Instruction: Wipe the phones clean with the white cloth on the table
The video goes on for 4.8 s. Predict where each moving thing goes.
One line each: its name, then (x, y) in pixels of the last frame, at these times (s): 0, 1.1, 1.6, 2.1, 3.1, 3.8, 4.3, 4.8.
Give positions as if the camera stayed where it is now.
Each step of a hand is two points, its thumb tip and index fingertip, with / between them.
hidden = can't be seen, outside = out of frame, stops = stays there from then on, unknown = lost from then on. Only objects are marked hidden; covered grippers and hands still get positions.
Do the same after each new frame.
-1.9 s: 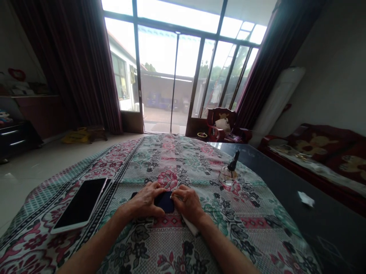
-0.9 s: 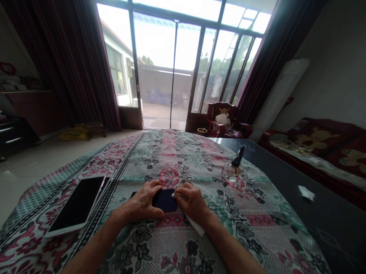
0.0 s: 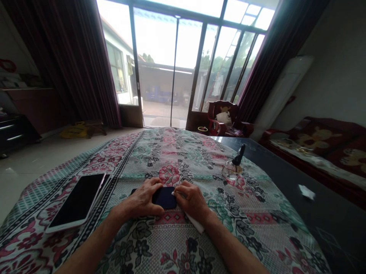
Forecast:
dark blue phone with red edge: (154, 199) (154, 199) (155, 199) (155, 195) (153, 190) (154, 193) (158, 192) (159, 191)
left hand: (161, 212)/(165, 188) (161, 212)/(165, 186) (161, 212)/(167, 184) (159, 208)/(168, 183) (153, 201)/(165, 182) (154, 203)/(167, 184) (158, 199)/(169, 184) (161, 196)/(170, 182)
right hand: (177, 193)/(173, 196) (178, 194)/(175, 195) (183, 187)/(181, 190) (182, 188)/(181, 190) (179, 183)/(177, 184) (177, 184)/(175, 186) (179, 181)/(176, 182) (179, 179)/(175, 181)

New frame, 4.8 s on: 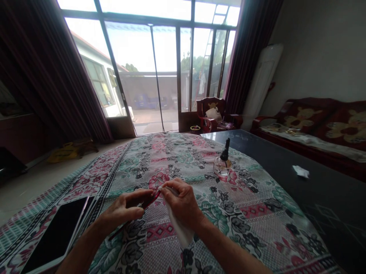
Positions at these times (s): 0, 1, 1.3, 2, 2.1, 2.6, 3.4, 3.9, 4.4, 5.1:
white cloth: (181, 229) (168, 233) (168, 232) (171, 236) (171, 235) (170, 236) (168, 241) (174, 229) (176, 220) (181, 212)
left hand: (145, 211)/(156, 193) (149, 199)/(154, 185) (153, 201)/(157, 185) (153, 202)/(156, 183) (153, 203)/(156, 183) (153, 203)/(157, 184) (153, 202)/(157, 184) (154, 205)/(159, 185) (153, 198)/(150, 182) (150, 224)/(154, 191)
right hand: (164, 188)/(161, 191) (161, 188)/(160, 191) (163, 188)/(163, 190) (160, 191)/(160, 194) (162, 189)/(161, 193) (161, 190)/(160, 194) (158, 194)/(158, 198) (162, 189)/(161, 193) (169, 182)/(169, 186) (174, 179)/(174, 183)

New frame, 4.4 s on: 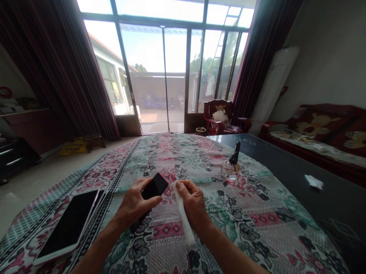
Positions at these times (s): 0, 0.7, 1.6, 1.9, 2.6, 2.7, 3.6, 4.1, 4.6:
dark blue phone with red edge: (148, 197) (156, 208) (162, 204) (161, 202) (150, 204) stops
white cloth: (185, 221) (189, 213) (191, 212) (192, 210) (187, 220) (188, 222) (184, 231) (182, 235) (182, 236)
left hand: (160, 197)/(158, 180) (157, 222)/(161, 189) (140, 210)/(156, 187) (158, 230)/(181, 200) (153, 221)/(170, 195) (153, 219)/(169, 194) (155, 209)/(164, 185) stops
right hand: (178, 182)/(178, 185) (182, 179)/(182, 183) (184, 179)/(184, 183) (187, 179)/(186, 182) (180, 191)/(178, 187) (180, 194)/(176, 191) (171, 197)/(168, 199) stops

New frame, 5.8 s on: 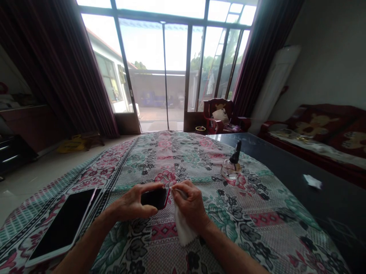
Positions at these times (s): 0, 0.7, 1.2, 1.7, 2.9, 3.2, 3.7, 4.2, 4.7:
white cloth: (184, 226) (181, 236) (181, 238) (182, 235) (178, 244) (180, 236) (181, 234) (183, 241) (193, 236)
left hand: (151, 209)/(163, 185) (152, 208)/(162, 185) (151, 208)/(162, 185) (153, 208)/(164, 185) (152, 207)/(162, 185) (153, 210)/(165, 186) (155, 211)/(166, 187) (155, 210)/(165, 185) (142, 212)/(157, 182)
right hand: (174, 190)/(171, 190) (172, 198)/(167, 198) (173, 200)/(166, 199) (174, 196)/(169, 196) (170, 199)/(166, 199) (174, 194)/(171, 195) (175, 193)/(172, 193) (176, 197)/(171, 199) (180, 200)/(175, 205)

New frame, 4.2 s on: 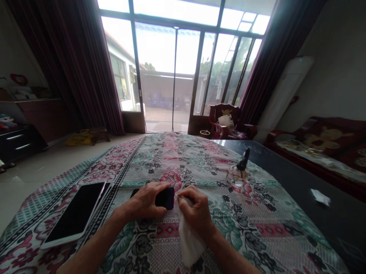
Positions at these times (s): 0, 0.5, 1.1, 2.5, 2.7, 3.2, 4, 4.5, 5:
dark blue phone with red edge: (154, 199) (157, 202) (155, 201) (209, 180) stops
white cloth: (190, 242) (198, 239) (194, 243) stops
white phone with black screen: (77, 212) (77, 212) (77, 212) (77, 212) (77, 212) (77, 212) (79, 211) (77, 209) (165, 200)
left hand: (161, 209)/(172, 186) (148, 210)/(164, 182) (137, 207)/(142, 182) (180, 185)/(183, 183) (180, 185)/(183, 184) (177, 189)/(182, 187) (88, 226)/(72, 204) (77, 227)/(71, 199) (168, 221)/(162, 191)
right hand: (183, 198)/(178, 199) (186, 202)/(181, 206) (165, 222)/(161, 189) (209, 190)/(215, 175) (210, 189)/(216, 177) (206, 182)/(212, 172) (100, 207)/(98, 178) (106, 198)/(100, 176) (180, 185)/(176, 172)

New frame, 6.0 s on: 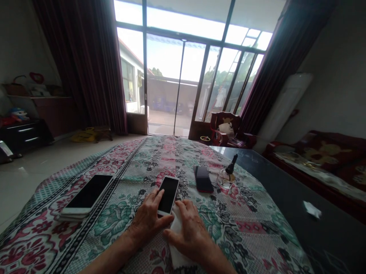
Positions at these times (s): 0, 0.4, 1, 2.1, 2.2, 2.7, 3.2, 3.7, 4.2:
white cloth: (180, 243) (187, 220) (171, 189) (168, 186) (166, 190) (167, 183) (170, 206) (170, 204) (181, 194)
left hand: (167, 214)/(163, 190) (170, 215)/(163, 188) (165, 210)/(163, 208) (163, 215)/(160, 225) stops
right hand: (170, 233)/(173, 205) (189, 212)/(180, 200) (172, 188)/(169, 186) (164, 179)/(162, 183) (165, 185)/(162, 189) (166, 177)/(164, 181) (164, 194)/(161, 197) (164, 192)/(161, 196) (175, 181)/(172, 182)

